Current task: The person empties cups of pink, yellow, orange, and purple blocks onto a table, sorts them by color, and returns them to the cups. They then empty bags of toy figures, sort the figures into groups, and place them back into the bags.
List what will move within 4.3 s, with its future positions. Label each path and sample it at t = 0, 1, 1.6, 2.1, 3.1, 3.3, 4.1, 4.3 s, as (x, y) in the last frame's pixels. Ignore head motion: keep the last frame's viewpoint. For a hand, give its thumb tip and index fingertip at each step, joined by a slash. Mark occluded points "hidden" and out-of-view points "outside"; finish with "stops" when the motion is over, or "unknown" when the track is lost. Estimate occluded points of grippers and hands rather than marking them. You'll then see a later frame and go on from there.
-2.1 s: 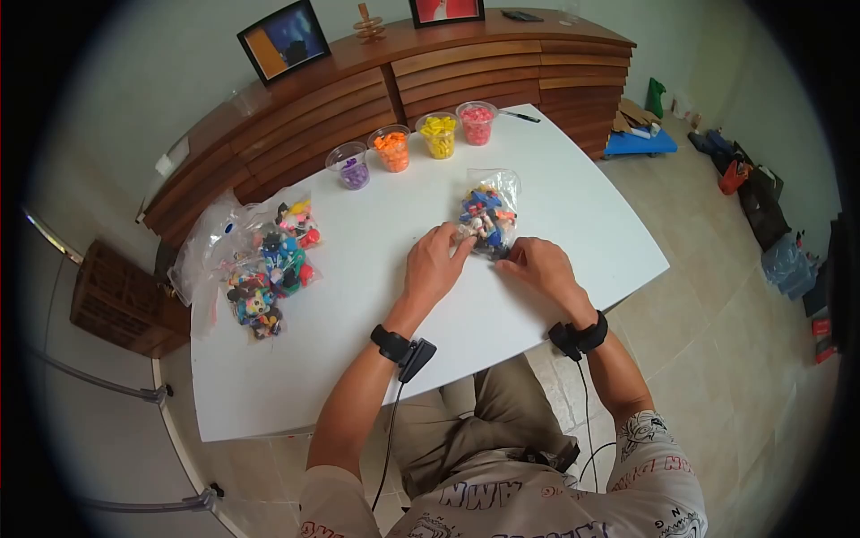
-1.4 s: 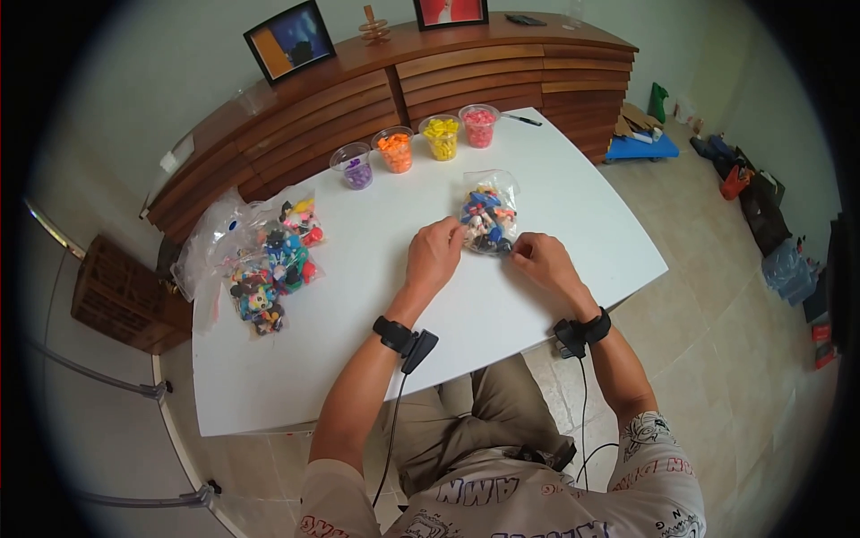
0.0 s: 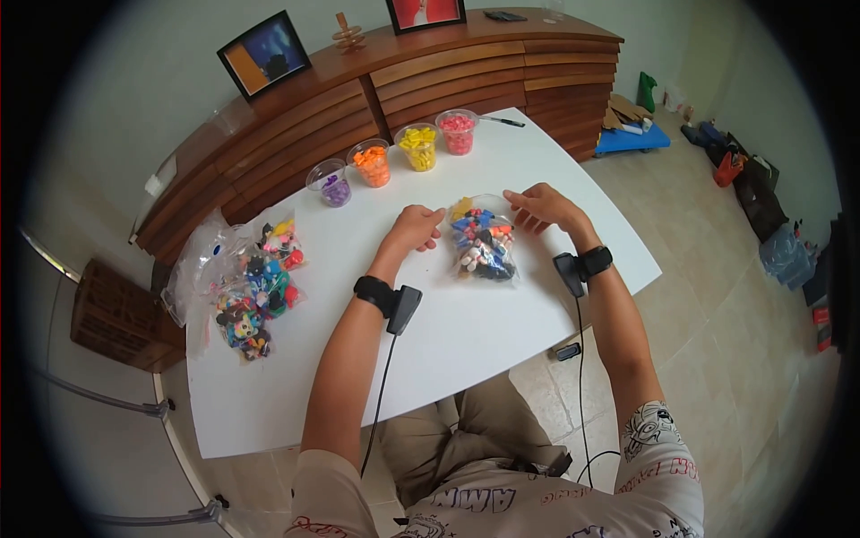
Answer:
clear zip bag of toy figures: (484, 242) (483, 237) (482, 240) (481, 242) (394, 233) stops
yellow toy figure: (462, 207) (462, 207) (468, 183) (464, 203) (370, 229) (371, 232) stops
left hand: (444, 212)/(436, 225) (453, 199)/(454, 202) (449, 197)/(447, 200) (447, 196)/(446, 200) (348, 206)/(352, 207) (349, 203)/(353, 204) (353, 193)/(351, 188) (348, 193)/(347, 179)
right hand: (503, 194)/(517, 214) (486, 164)/(495, 178) (474, 180)/(472, 177) (468, 195)/(461, 195) (408, 229)/(407, 209) (399, 231)/(395, 211) (407, 219)/(396, 209) (411, 200)/(401, 184)

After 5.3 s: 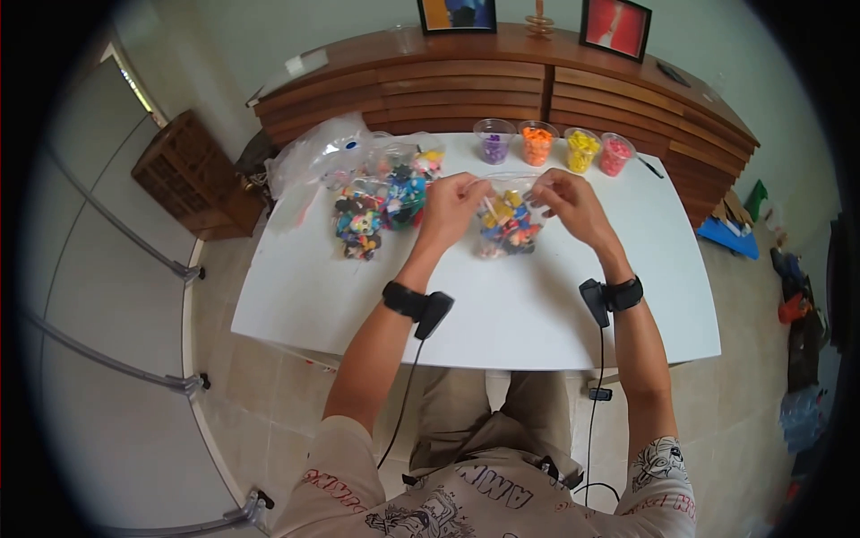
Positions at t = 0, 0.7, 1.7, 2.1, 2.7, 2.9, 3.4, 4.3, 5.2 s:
clear zip bag of toy figures: (507, 219) (398, 197) (397, 215) stops
yellow toy figure: (501, 210) (383, 185) (386, 205) stops
clear cup of purple blocks: (494, 141) (494, 141) (494, 141) (494, 141) (494, 141) (494, 141) (499, 136) (473, 139) (473, 139)
clear cup of orange blocks: (537, 143) (537, 143) (537, 143) (537, 143) (537, 143) (537, 143) (533, 141) (530, 138) (516, 141)
clear cup of yellow blocks: (580, 149) (580, 149) (580, 149) (580, 149) (580, 149) (572, 149) (585, 144) (557, 144) (563, 146)
clear cup for pink blocks: (615, 155) (615, 155) (615, 155) (615, 155) (615, 155) (615, 155) (615, 155) (615, 155) (542, 230)
clear round plastic lid: (618, 143) (618, 143) (618, 143) (618, 143) (618, 143) (618, 143) (618, 143) (618, 143) (550, 211)
bunch of pink blocks: (614, 157) (614, 157) (614, 157) (614, 157) (614, 157) (614, 157) (614, 157) (614, 157) (542, 230)
left hand: (487, 184)/(488, 193) (353, 165)/(361, 171) (350, 183)/(344, 176) (492, 236)/(489, 233) (505, 236)/(508, 235) (507, 235)/(508, 235) (509, 144)/(486, 111) (537, 153)/(524, 112) (558, 247)/(547, 206)
right hand: (540, 184)/(537, 189) (409, 150)/(410, 157) (433, 181)/(436, 180) (551, 213)/(552, 203) (580, 162)/(583, 121) (572, 163)/(576, 128) (534, 153)/(539, 117) (556, 155)/(562, 128) (546, 229)/(556, 199)

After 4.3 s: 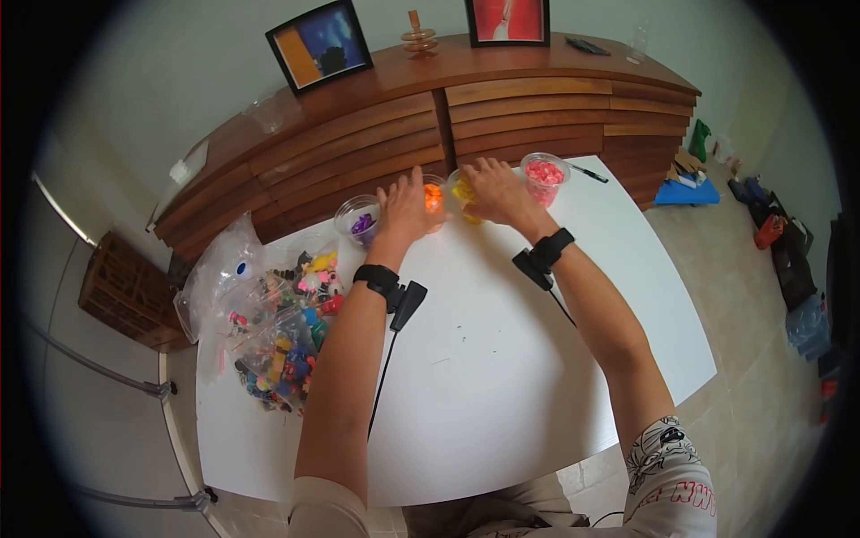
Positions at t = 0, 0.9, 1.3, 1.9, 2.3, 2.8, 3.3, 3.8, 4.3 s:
clear cup for pink blocks: (544, 179) (467, 333) (438, 364) (425, 341) (428, 335) (448, 354) (452, 354) (425, 267) (397, 284)
clear round plastic lid: (544, 165) (466, 322) (468, 299) (484, 260) stops
bunch of pink blocks: (544, 182) (467, 332) (438, 360) (427, 337) (431, 330) (448, 352) (445, 373) (455, 380) (452, 379)
left hand: (443, 217)/(414, 168) (490, 356)/(466, 303) (452, 400)/(434, 342) (442, 370)/(408, 326) (441, 369)/(398, 318) (459, 393)/(421, 331) (451, 405)/(408, 341) (431, 370)/(376, 317) (413, 298)/(376, 271)
right hand: (468, 210)/(467, 171) (464, 354)/(472, 300) (471, 302)/(474, 309) (499, 277)/(496, 247) (441, 374)/(428, 314) (482, 374)/(456, 320) (493, 358)/(454, 328) (457, 307)/(443, 246) (449, 336)/(435, 320)

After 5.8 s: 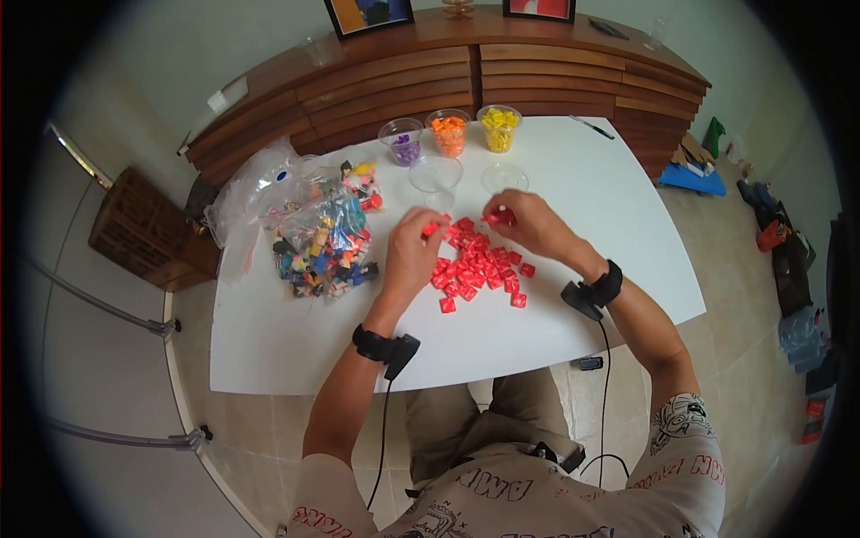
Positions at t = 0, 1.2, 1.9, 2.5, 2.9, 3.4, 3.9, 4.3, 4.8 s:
left hand: (444, 227)/(443, 219) (450, 198)/(412, 166) (460, 259)/(453, 242) (429, 187)/(420, 175) (467, 251)/(456, 220) (463, 260)/(455, 242) (452, 196)/(445, 179) (438, 205)/(410, 169) (447, 215)/(405, 178)
right hand: (493, 225)/(490, 216) (480, 291)/(461, 255) (494, 253)/(486, 240) (482, 177)/(478, 163) (471, 188)/(466, 175) (486, 232)/(486, 214) (486, 237)/(487, 226) (470, 176)/(471, 161) (503, 286)/(503, 255)

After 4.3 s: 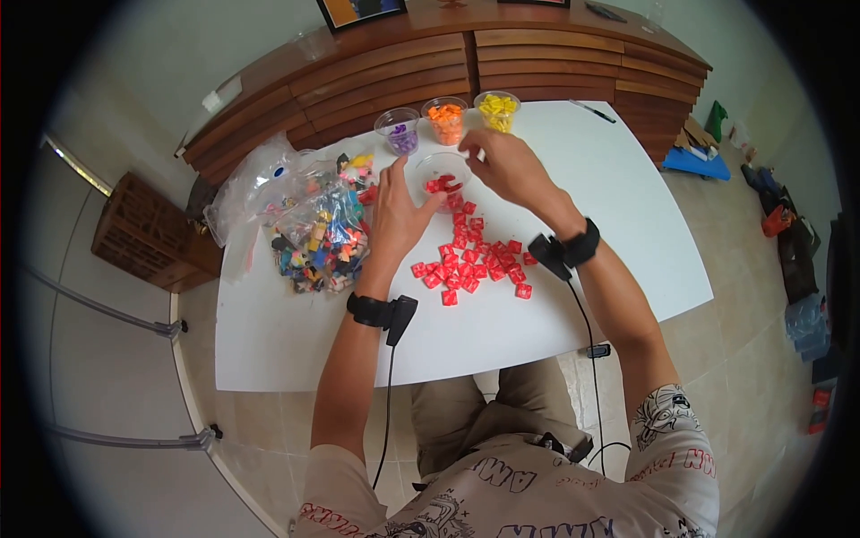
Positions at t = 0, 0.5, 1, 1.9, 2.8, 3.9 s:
left hand: (436, 195)/(406, 159) (446, 204)/(402, 168) (459, 266)/(451, 249) (455, 245)/(444, 227) (465, 260)/(455, 243) (438, 196)/(428, 180)
right hand: (467, 164)/(468, 149) (506, 275)/(504, 244) (505, 255)/(506, 237) (477, 181)/(477, 170) (484, 257)/(485, 237) (489, 272)/(490, 260)

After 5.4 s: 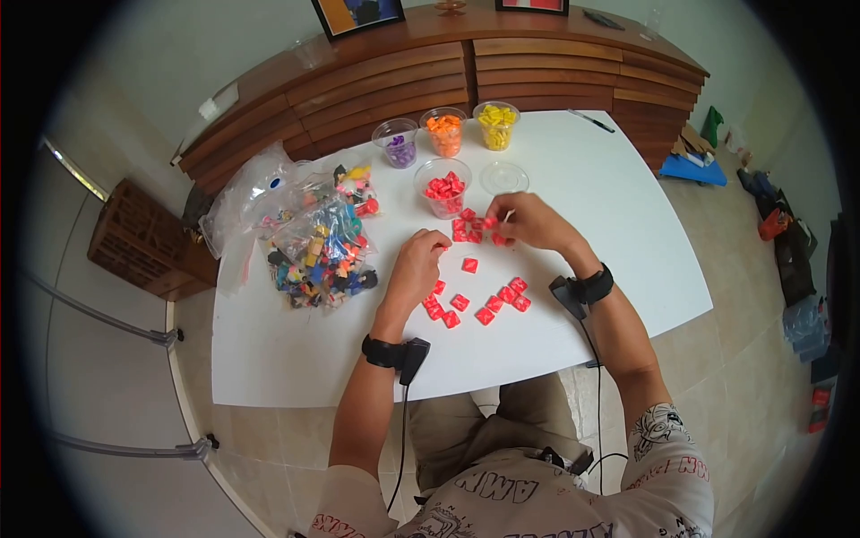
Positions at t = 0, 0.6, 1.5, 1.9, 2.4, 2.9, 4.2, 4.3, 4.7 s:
bunch of pink blocks: (473, 270) (469, 275) (470, 282) (470, 282) (471, 291) (468, 272) stops
left hand: (436, 249)/(444, 243) (432, 249)/(440, 246) (438, 185)/(433, 170) (428, 217)/(421, 202) (444, 331)/(442, 292) (449, 285)/(440, 268) (443, 292)/(429, 283) (442, 290)/(431, 281) (433, 218)/(425, 209)
right hand: (495, 227)/(492, 225) (474, 237)/(474, 217) (487, 235)/(486, 229) (462, 166)/(453, 153) (516, 324)/(511, 288) (474, 255)/(463, 239) (475, 299)/(471, 280) (474, 303)/(470, 287) (478, 297)/(483, 288)

